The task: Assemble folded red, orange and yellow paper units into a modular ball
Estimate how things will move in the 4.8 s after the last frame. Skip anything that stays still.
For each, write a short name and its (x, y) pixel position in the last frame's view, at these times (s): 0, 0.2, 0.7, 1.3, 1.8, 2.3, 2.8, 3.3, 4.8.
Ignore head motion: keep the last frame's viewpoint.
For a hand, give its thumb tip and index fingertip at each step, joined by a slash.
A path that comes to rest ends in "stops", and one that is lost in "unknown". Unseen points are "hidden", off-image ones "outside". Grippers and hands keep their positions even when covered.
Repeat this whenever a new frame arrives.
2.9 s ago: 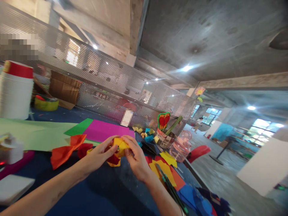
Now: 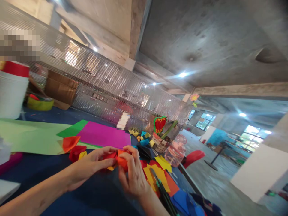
partly assembled modular paper ball: (111, 158) (109, 157) (110, 158) (113, 160) (114, 161) (117, 156) (118, 153) (120, 158) (122, 155)
folded orange paper unit: (122, 160) (125, 160) (122, 165) (120, 164) (119, 164) (125, 159) (124, 151) (126, 155) (117, 156)
left hand: (118, 160)/(121, 152) (118, 165)/(119, 152) (116, 163)/(120, 149) (116, 163)/(121, 150) (116, 163)/(122, 150) (112, 156)/(119, 140) (109, 146)/(116, 138) (111, 146)/(114, 139) (118, 159)/(122, 147)
right hand: (121, 166)/(120, 155) (122, 166)/(127, 153) (123, 171)/(121, 154) (121, 171)/(123, 150) (120, 172)/(123, 150) (141, 152)/(135, 142) (121, 173)/(128, 142) (119, 166)/(124, 150) (133, 162)/(132, 147)

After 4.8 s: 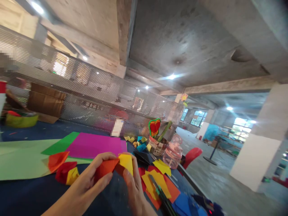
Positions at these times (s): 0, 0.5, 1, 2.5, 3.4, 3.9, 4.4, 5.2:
partly assembled modular paper ball: (115, 166) (114, 167) (114, 169) (105, 166) (107, 191) (105, 181) (72, 140) (80, 147)
folded red paper unit: (64, 172) (64, 172) (64, 172) (64, 172) (64, 172) (64, 172) (86, 164) (113, 153)
folded yellow paper unit: (72, 176) (72, 176) (72, 176) (72, 176) (72, 176) (72, 176) (71, 184) (67, 199)
left hand: (110, 171)/(115, 157) (110, 171)/(114, 157) (110, 175)/(115, 160) (102, 153)/(109, 152) outside/(115, 160) (104, 193)/(113, 155) (84, 146)/(76, 123) (79, 134)/(90, 141)

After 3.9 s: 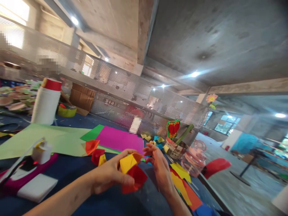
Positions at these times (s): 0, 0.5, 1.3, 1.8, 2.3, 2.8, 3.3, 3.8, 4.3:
partly assembled modular paper ball: (132, 172) (105, 132) (109, 139) (115, 141) (120, 144) (123, 145) (122, 144) (121, 149) (124, 154)
folded red paper unit: (97, 157) (112, 153) (134, 149) (141, 154) (142, 155) (143, 156) (143, 154) (141, 155) (139, 156)
folded yellow paper unit: (102, 160) (102, 167) (102, 179) stops
left hand: (133, 182)/(137, 151) (114, 139)/(108, 118) (109, 128)/(117, 135) (117, 137)/(119, 133) (126, 155)/(124, 133) (118, 151)/(123, 143) (115, 138)/(123, 141) (128, 149)/(124, 137) (127, 165)/(127, 139)

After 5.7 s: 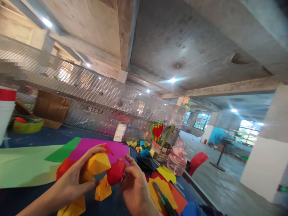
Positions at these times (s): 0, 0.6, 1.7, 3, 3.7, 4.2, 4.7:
partly assembled modular paper ball: (98, 163) (99, 164) (105, 169) (107, 175) (91, 172) (81, 192) (91, 174)
folded red paper unit: (116, 173) (117, 171) (118, 172) (115, 174) (100, 177) (99, 187) (101, 177)
left hand: (99, 178)/(102, 150) (97, 179)/(104, 152) (102, 167)/(109, 156) (105, 171)/(111, 163) (89, 161)/(95, 157) (86, 159)/(101, 157) (87, 159)/(95, 159)
right hand: (124, 169)/(127, 156) (125, 168)/(128, 156) (117, 173)/(122, 160) unknown

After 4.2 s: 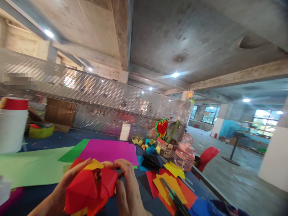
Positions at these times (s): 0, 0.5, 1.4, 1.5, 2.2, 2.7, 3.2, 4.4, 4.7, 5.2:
partly assembled modular paper ball: (91, 188) (99, 171) (70, 140) (68, 140) (71, 142) (93, 152) (108, 169) (104, 164) (105, 164) (105, 167)
folded orange paper unit: (77, 163) (77, 163) (77, 163) (77, 163) (83, 164) (120, 156) (115, 166) (111, 166) (110, 166) (107, 168)
folded red paper unit: (107, 183) (108, 174) hidden hidden hidden hidden hidden hidden hidden hidden
left hand: (94, 158)/(107, 155) (95, 158)/(102, 158) (58, 135)/(72, 131) (56, 134)/(69, 131) (66, 138)/(72, 132) (94, 146)/(97, 146) (109, 158)/(114, 163) (106, 152)/(110, 151) stops
right hand: (120, 180)/(117, 164) (122, 172)/(122, 159) (103, 184)/(93, 179) (95, 180)/(90, 176) (84, 158)/(87, 155) (125, 157)/(123, 152) (130, 173)/(120, 157) (122, 170)/(120, 158) (124, 171)/(117, 161) (121, 174)/(114, 157)

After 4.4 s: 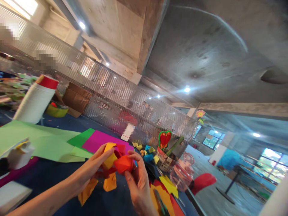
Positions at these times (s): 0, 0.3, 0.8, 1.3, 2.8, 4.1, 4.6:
partly assembled modular paper ball: (111, 158) (111, 159) (112, 162) (113, 162) (112, 167) (117, 161) (118, 161)
folded orange paper unit: (123, 164) (121, 163) (118, 164) (116, 166) (117, 168) (126, 163) (125, 163)
left hand: (116, 148)/(117, 147) (117, 149)/(116, 149) (117, 148)/(116, 147) (118, 151)/(117, 148) (107, 171)/(120, 154) (113, 162)/(120, 150) (113, 164)/(121, 151)
right hand: (128, 170)/(128, 158) (128, 171)/(124, 159) (124, 174)/(123, 155) (122, 178)/(121, 159) (116, 177)/(119, 157) (127, 170)/(130, 154) (125, 170)/(127, 154)

